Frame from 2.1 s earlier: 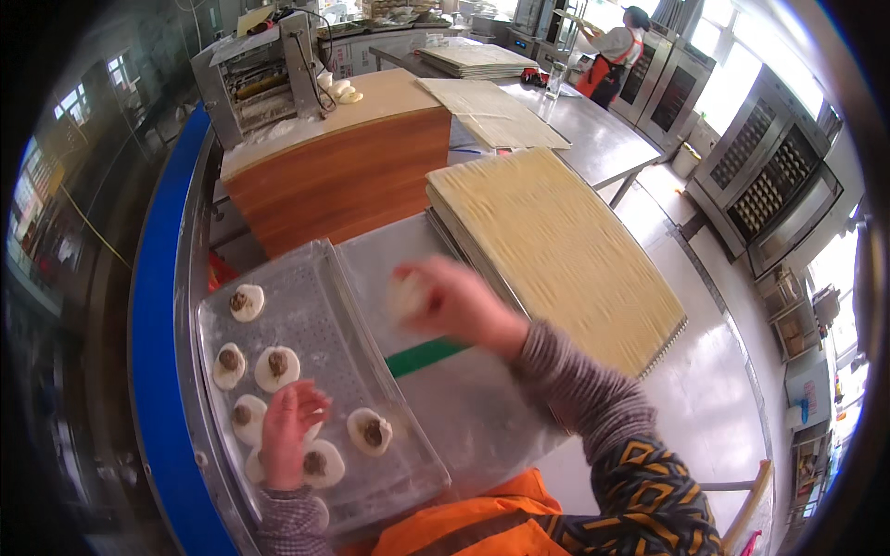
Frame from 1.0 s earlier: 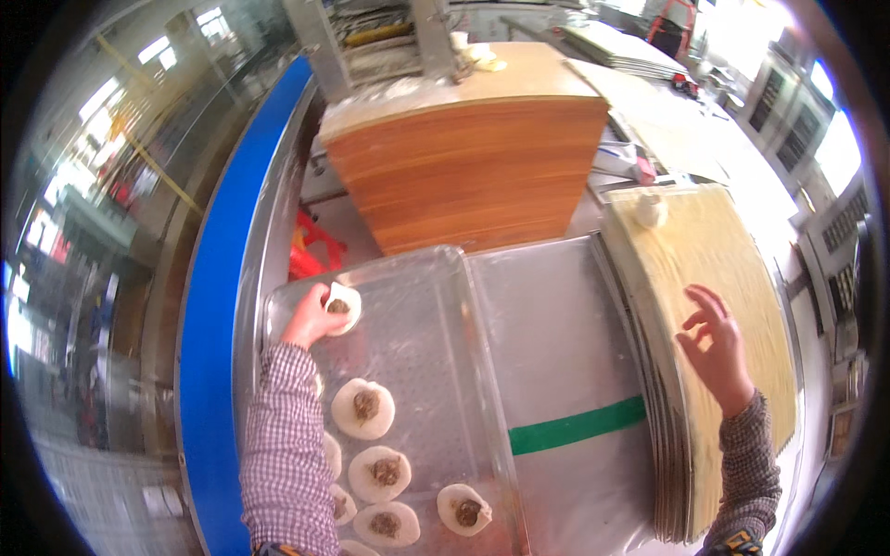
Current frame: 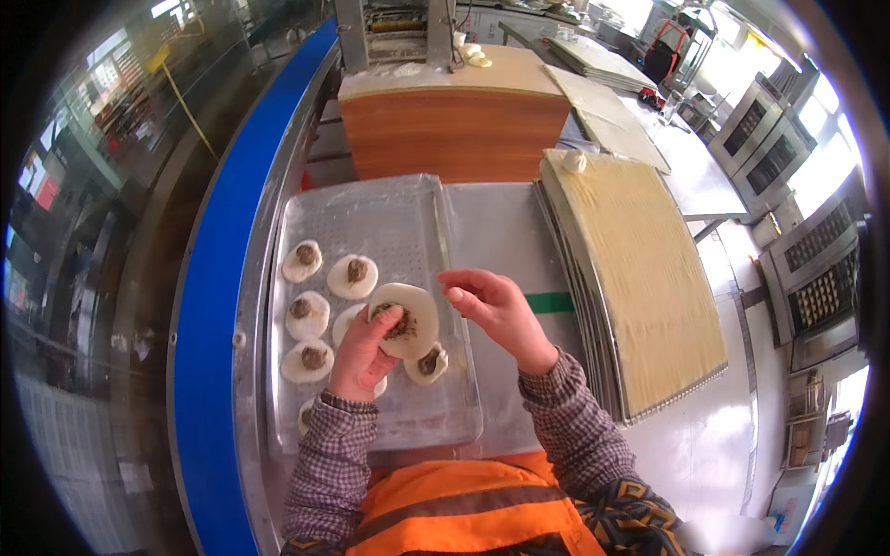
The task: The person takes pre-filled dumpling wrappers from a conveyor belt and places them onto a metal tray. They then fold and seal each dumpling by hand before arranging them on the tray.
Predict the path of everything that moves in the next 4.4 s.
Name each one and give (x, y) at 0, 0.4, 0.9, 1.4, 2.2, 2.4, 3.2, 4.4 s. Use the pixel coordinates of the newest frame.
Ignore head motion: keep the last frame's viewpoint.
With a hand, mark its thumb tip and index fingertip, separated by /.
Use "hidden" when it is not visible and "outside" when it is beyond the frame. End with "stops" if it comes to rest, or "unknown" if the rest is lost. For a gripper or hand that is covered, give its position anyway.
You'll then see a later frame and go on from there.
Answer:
white filled dumpling: (403, 320) (402, 382) (409, 414) (413, 419) (405, 414) (409, 419) (409, 426) (395, 416)
left hand: (396, 310)/(398, 295) (407, 366)/(398, 345) (401, 397)/(402, 388) (407, 398)/(416, 391) (411, 405)/(415, 390) (418, 414)/(422, 396) (419, 423)/(426, 405) (381, 398)/(403, 397)
right hand: (448, 301)/(445, 288) (428, 365)/(430, 356) (420, 397)/(418, 386) (423, 402)/(424, 395) (428, 402)/(428, 397) (427, 408)/(427, 398) (428, 421)/(427, 408) (419, 416)/(420, 409)

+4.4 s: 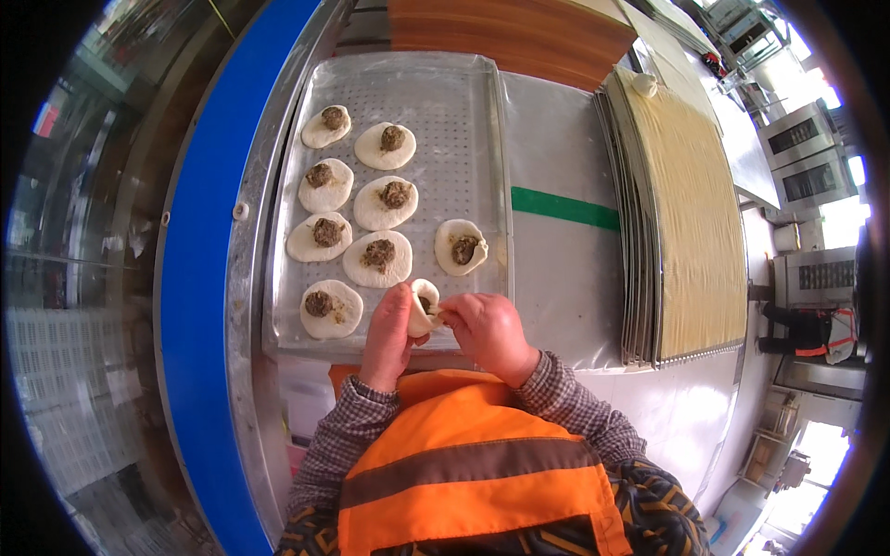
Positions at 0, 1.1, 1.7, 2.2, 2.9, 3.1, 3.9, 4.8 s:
white filled dumpling: (423, 307) (423, 321) (421, 327) (411, 326) (405, 323) (383, 316) (383, 321) (639, 152)
left hand: (404, 285)/(428, 287) (420, 307)/(428, 304) (419, 310)/(431, 303) (414, 310)/(423, 304) (376, 284)/(414, 293) (360, 286)/(395, 299) (346, 278)/(397, 298) (377, 268)/(358, 237)
right hand: (447, 312)/(450, 303) (441, 321)/(442, 312) (444, 327)/(443, 317) (435, 334)/(432, 318) (420, 335)/(410, 319) (407, 271)/(405, 254) (403, 323)/(391, 301) (624, 172)/(636, 140)

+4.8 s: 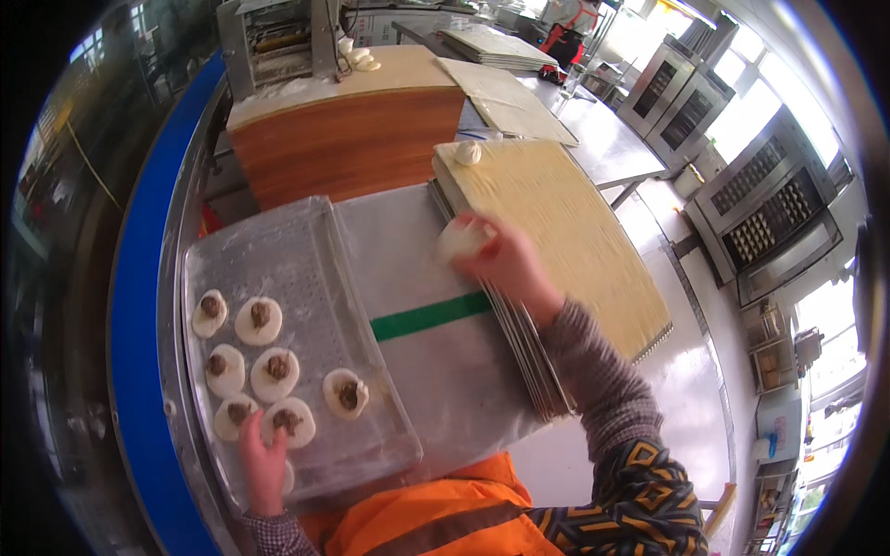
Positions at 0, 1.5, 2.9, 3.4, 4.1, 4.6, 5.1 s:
white filled dumpling: (463, 240) (517, 152) stops
white filled dumpling: (288, 423) (287, 448) (318, 442) (351, 442) (341, 456) (336, 447) (324, 450)
left hand: (286, 433)/(263, 411) (274, 438)/(272, 417) (292, 427)/(312, 420) (347, 436)/(345, 417) (350, 444)/(344, 425) (343, 440)/(343, 417) (330, 448)/(326, 423)
right hand: (457, 266)/(457, 229) (329, 412)/(315, 391) (602, 337)/(627, 330) (432, 388)/(424, 374) (345, 435)/(342, 426) (345, 433)/(338, 422) (341, 441)/(337, 434)

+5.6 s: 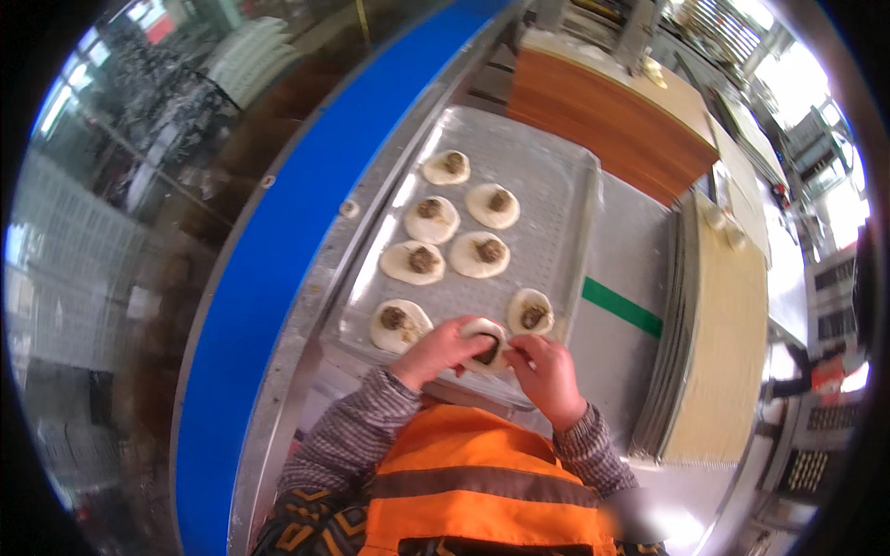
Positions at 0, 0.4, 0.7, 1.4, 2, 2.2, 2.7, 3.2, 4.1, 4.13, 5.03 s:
white filled dumpling: (484, 345) (489, 352) (482, 347) (481, 350) (475, 341) (472, 347) (470, 352) (468, 356) (470, 358) (468, 357) (476, 342)
left hand: (491, 343)/(497, 332) (492, 356)/(499, 344) (483, 346)/(487, 336) (485, 345)/(494, 341) (467, 319)/(483, 328) (470, 320)/(478, 336) (468, 323)/(481, 334) (472, 326)/(482, 327) (475, 324)/(481, 334) (473, 323)/(480, 336) (472, 304)/(487, 334)
right hand: (509, 351)/(510, 342) (503, 354)/(504, 343) (502, 351)/(504, 345) (499, 350)/(501, 335) (498, 346)/(502, 339) (494, 353)/(497, 341) (486, 358)/(491, 342) (489, 359)/(492, 347) (486, 365)/(487, 352) (486, 365)/(487, 352) (545, 316)/(547, 309)

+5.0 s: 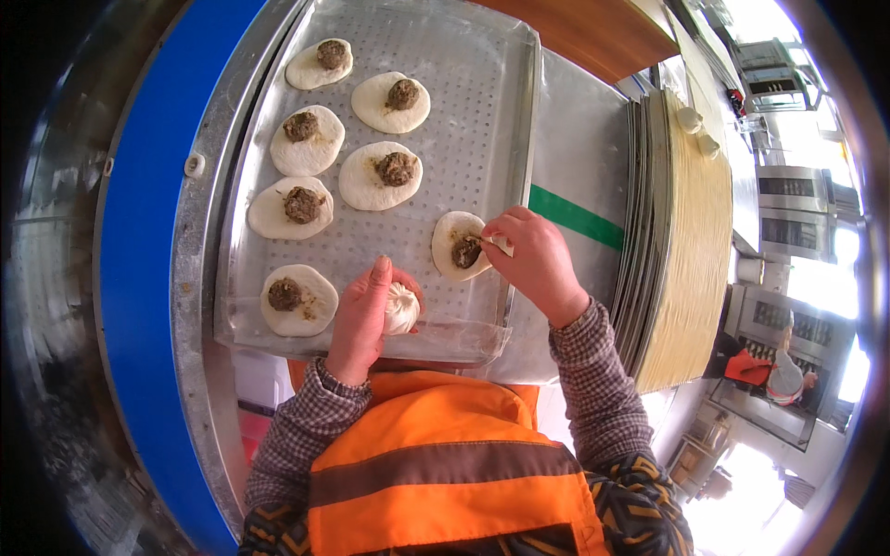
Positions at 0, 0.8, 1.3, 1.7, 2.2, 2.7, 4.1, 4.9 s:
white filled dumpling: (399, 307) (420, 342) (399, 389) (439, 392) (738, 188) (718, 159) (723, 135) (723, 135)
white filled dumpling: (462, 246) (462, 246) (462, 246) (462, 246) (462, 246) (462, 246) (462, 246) (426, 199)
left hand: (383, 260)/(411, 287) (398, 271)/(441, 299) (369, 290)/(428, 321) (373, 279)/(445, 278) (435, 200)/(473, 216) (343, 226)/(364, 222) (316, 190)/(341, 198) (425, 209)/(420, 161)
right hand: (485, 248)/(486, 237) (447, 332)/(442, 316) (431, 382)/(421, 367) (440, 401)/(462, 332) (725, 186)/(735, 175) (713, 154)/(722, 156) (672, 92)/(693, 84) (719, 125)/(721, 109)

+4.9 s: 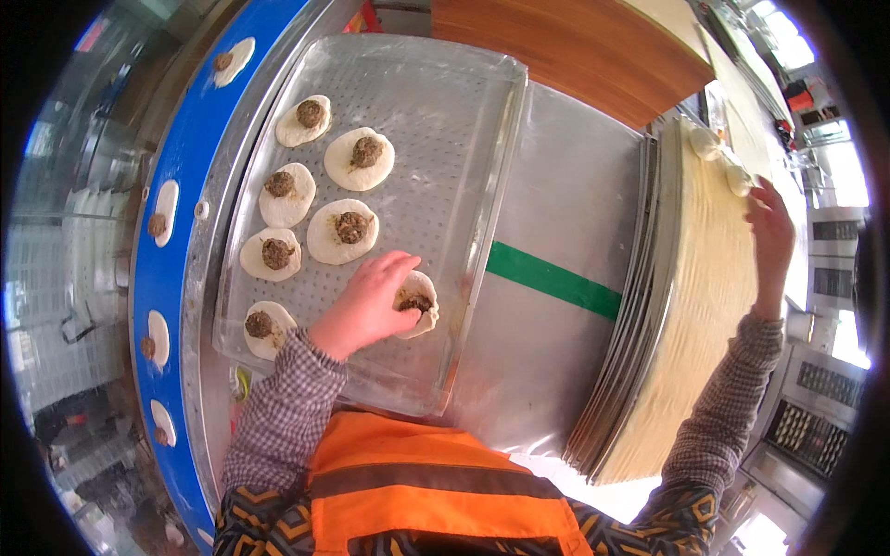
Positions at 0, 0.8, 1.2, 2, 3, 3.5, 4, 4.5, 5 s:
white filled dumpling: (413, 303) (400, 320) (365, 343) (351, 330) (347, 319) (332, 337) (298, 348) (302, 357) (296, 361)
left hand: (412, 312)/(412, 265) (412, 314)/(416, 293) (379, 332)/(390, 314) (361, 328)/(369, 312) (352, 324)/(362, 304) (333, 322)/(345, 307) (276, 309)/(317, 328) (290, 320)/(323, 320) (285, 329)/(320, 326)
right hand: (752, 203)/(756, 182) (426, 326)/(428, 310) (375, 343)/(371, 327) (365, 341)/(370, 334) (356, 322)/(356, 311) (338, 336)/(338, 326) (314, 344)/(312, 332) (314, 355)/(313, 337) (310, 368)/(303, 351)

